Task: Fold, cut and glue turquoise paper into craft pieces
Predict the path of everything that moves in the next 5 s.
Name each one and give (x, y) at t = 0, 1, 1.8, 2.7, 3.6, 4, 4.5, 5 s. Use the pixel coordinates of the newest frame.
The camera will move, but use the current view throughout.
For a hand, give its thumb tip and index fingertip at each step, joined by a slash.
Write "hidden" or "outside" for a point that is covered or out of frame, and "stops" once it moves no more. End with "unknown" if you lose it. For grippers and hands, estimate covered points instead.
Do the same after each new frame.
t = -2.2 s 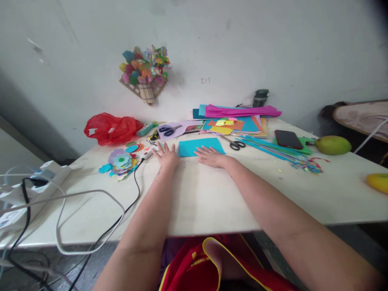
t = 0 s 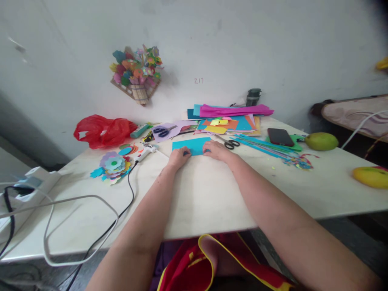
right hand: (205, 153)/(203, 154) (202, 153)/(202, 153) (201, 154)/(199, 155) (199, 154)/(200, 154) stops

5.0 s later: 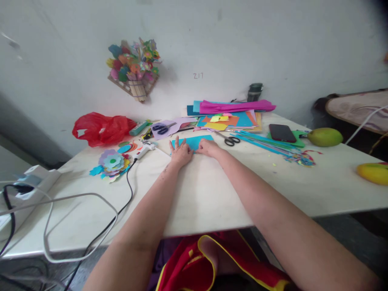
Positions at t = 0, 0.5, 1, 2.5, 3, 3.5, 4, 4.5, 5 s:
left hand: (193, 151)/(191, 154) (193, 151)/(190, 154) (193, 151)/(189, 153) (199, 154)/(198, 151) (204, 154)/(203, 150) (207, 155)/(206, 150) stops
right hand: (195, 152)/(200, 153) (201, 152)/(204, 152) (205, 151)/(209, 150) (207, 150)/(210, 149) (210, 151)/(212, 149) (211, 150)/(214, 151) (212, 150)/(210, 145) (211, 149)/(210, 145) (211, 147)/(210, 139)

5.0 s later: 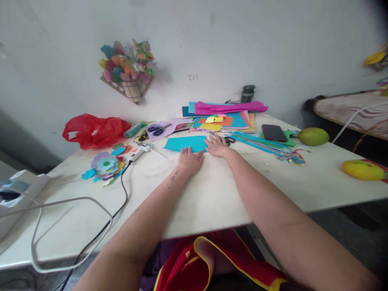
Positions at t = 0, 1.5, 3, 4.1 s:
turquoise paper sheet: (187, 144) (190, 143) (196, 144) (196, 144)
left hand: (203, 157)/(203, 150) (199, 156)/(198, 149) (181, 156)/(181, 153) (183, 156)/(181, 158)
right hand: (206, 148)/(205, 140) (191, 150)/(189, 144) (193, 153)/(191, 153) (190, 153)/(192, 154)

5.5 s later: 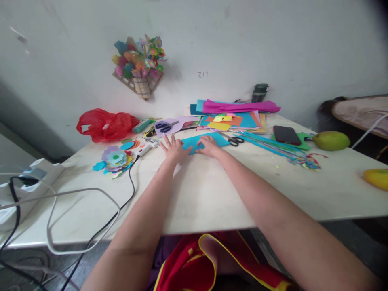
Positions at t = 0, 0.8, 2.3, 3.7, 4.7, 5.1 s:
left hand: (191, 148)/(182, 145) (191, 150)/(183, 143) (203, 154)/(200, 148) unknown
right hand: (196, 151)/(197, 146) (204, 148)/(205, 141) (201, 149)/(202, 142) (212, 148)/(208, 146) (206, 150)/(203, 149) (211, 148)/(205, 150)

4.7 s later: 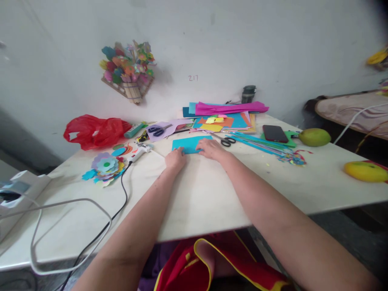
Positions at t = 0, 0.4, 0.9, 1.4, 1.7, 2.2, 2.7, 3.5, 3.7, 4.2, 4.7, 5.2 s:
left hand: (182, 153)/(183, 148) (182, 153)/(183, 149) (184, 153)/(184, 148) (186, 154)/(185, 153) (186, 154)/(185, 153) (184, 154)/(184, 153) (183, 154)/(182, 153) (180, 155)/(178, 154) (179, 155)/(177, 155) (178, 156)/(177, 156) (178, 156)/(176, 157) (179, 157)/(175, 159)
right hand: (200, 152)/(197, 151) (204, 150)/(199, 152) (197, 150)/(196, 152) (198, 151)/(197, 153) (194, 151)/(193, 154) (194, 152)/(194, 153) (192, 151)/(193, 153) (191, 153)/(192, 153) (191, 152)/(193, 154) (190, 153)/(190, 153) (187, 153)/(189, 155) (186, 154)/(190, 155)

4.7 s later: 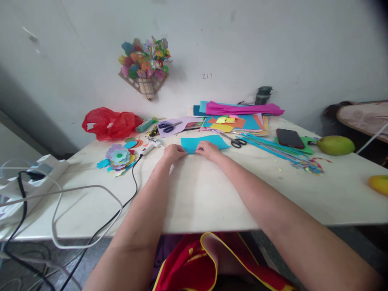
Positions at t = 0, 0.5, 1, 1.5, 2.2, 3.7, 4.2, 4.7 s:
left hand: (186, 153)/(184, 154) (187, 154)/(183, 156) (188, 156)/(180, 157) (192, 150)/(185, 143) (189, 149)/(182, 138) (194, 149)/(192, 143) (194, 149)/(191, 143) (194, 148)/(186, 141)
right hand: (196, 151)/(197, 153) (195, 151)/(198, 153) (194, 153)/(198, 154) (194, 152)/(198, 153) (201, 151)/(206, 153) unknown

